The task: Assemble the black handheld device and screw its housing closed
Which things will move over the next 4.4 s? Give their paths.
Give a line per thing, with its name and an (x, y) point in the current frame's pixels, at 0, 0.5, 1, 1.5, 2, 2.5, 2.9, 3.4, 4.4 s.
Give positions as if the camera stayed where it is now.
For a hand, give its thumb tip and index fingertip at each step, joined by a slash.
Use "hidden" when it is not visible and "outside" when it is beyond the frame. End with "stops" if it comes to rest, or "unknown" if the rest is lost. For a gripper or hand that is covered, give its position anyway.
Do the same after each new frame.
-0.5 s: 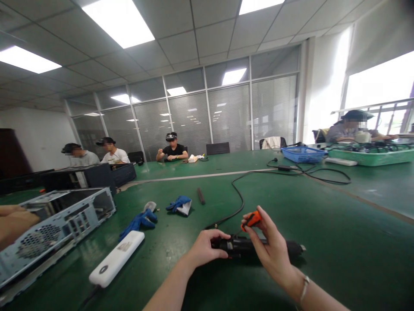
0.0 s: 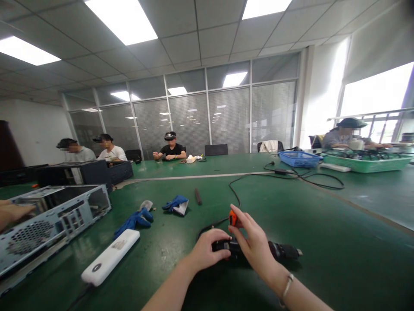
orange and black screwdriver: (234, 220) (232, 217) (229, 217) (229, 218) (229, 218) (230, 220) (232, 216) (226, 229) (213, 224)
left hand: (231, 258)/(232, 241) (230, 256)/(234, 241) (230, 255)/(234, 243) (232, 256)/(234, 243) (232, 257)/(234, 243) (231, 258)/(231, 241) (225, 266)/(227, 239) (230, 266)/(227, 250) (225, 255)/(228, 249)
right hand: (235, 228)/(231, 208) (228, 219)/(226, 202) (229, 224)/(227, 204) (231, 225)/(226, 208) (231, 227)/(228, 206) (229, 226)/(228, 206) (231, 223)/(229, 203) (229, 237)/(227, 221) (216, 232)/(207, 214)

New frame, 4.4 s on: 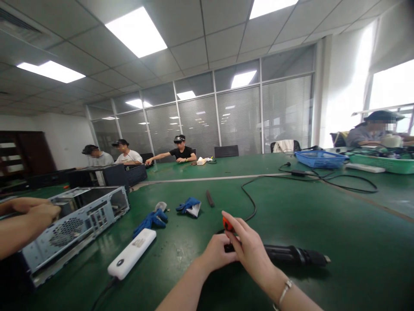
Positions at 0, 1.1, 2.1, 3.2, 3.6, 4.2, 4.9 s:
orange and black screwdriver: (227, 225) (227, 228) (227, 233) (229, 232) (230, 231) (230, 233) (228, 234)

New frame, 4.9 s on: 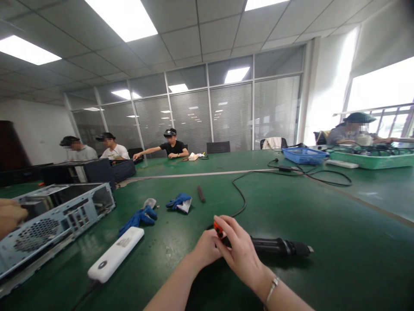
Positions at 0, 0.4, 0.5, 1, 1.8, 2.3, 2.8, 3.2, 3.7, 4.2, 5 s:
orange and black screwdriver: (218, 229) (219, 227) (221, 224) (219, 225) (225, 268) (257, 305) stops
black corded electric screwdriver body: (260, 247) (260, 247) (260, 246) (258, 247) (257, 242) (257, 242) (265, 236) (265, 236) hidden hidden (407, 225)
black housing cover: (257, 243) (257, 242) (257, 241) (256, 242) (253, 240) (251, 241) (253, 236) (254, 233) hidden hidden (345, 215)
left hand: (227, 247)/(228, 248) (227, 248)/(229, 248) (228, 248)/(231, 248) (227, 248)/(230, 248) (231, 248)/(233, 236) (234, 253)/(234, 232) (229, 242)/(230, 230) (225, 234)/(226, 225) (216, 232)/(218, 229) (218, 236)/(220, 235) (218, 236)/(220, 234)
right hand: (222, 236)/(215, 217) (222, 234)/(215, 215) (224, 233)/(217, 214) (223, 235)/(216, 215) (225, 279)/(210, 255) (261, 266)/(246, 238) (270, 249)/(259, 234) (271, 243)/(262, 232) unknown

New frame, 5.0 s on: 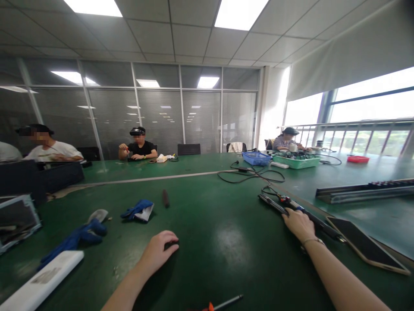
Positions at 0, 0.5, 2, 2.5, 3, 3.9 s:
black corded electric screwdriver body: (308, 216) (308, 216) (308, 216) (308, 216) (272, 210) (209, 234)
black housing cover: (279, 208) (278, 208) (208, 265) (209, 265) (207, 263) (205, 262)
left hand: (178, 246)/(180, 243) (177, 246)/(180, 244) (190, 287)/(190, 258) (189, 288)/(189, 260) (187, 286)/(187, 260) (190, 287)/(189, 258)
right hand: (283, 214)/(286, 210) (283, 213)/(285, 210) (234, 232)/(230, 222) unknown

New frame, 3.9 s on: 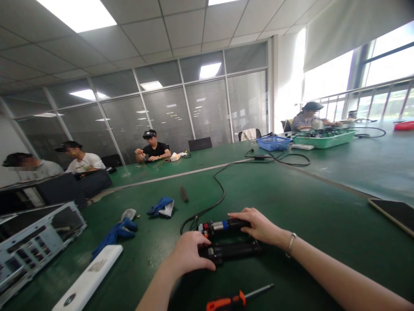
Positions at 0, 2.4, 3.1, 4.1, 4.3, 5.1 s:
black housing cover: (230, 251) (231, 253) (228, 240) (221, 224) stops
left hand: (218, 274)/(214, 247) (195, 280)/(195, 260) (210, 255)/(209, 236) (203, 235)/(205, 223) stops
right hand: (246, 229)/(230, 215) (240, 232)/(234, 222) (245, 245)/(233, 233) (233, 226)/(226, 219) stops

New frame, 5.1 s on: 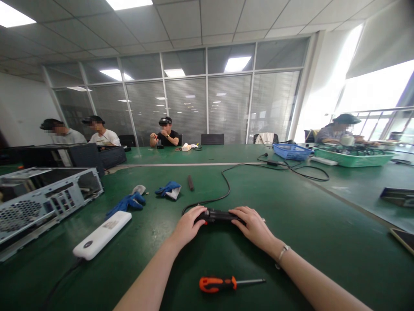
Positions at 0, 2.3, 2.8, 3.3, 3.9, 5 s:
right hand: (234, 220)/(229, 212) (222, 221)/(216, 208) stops

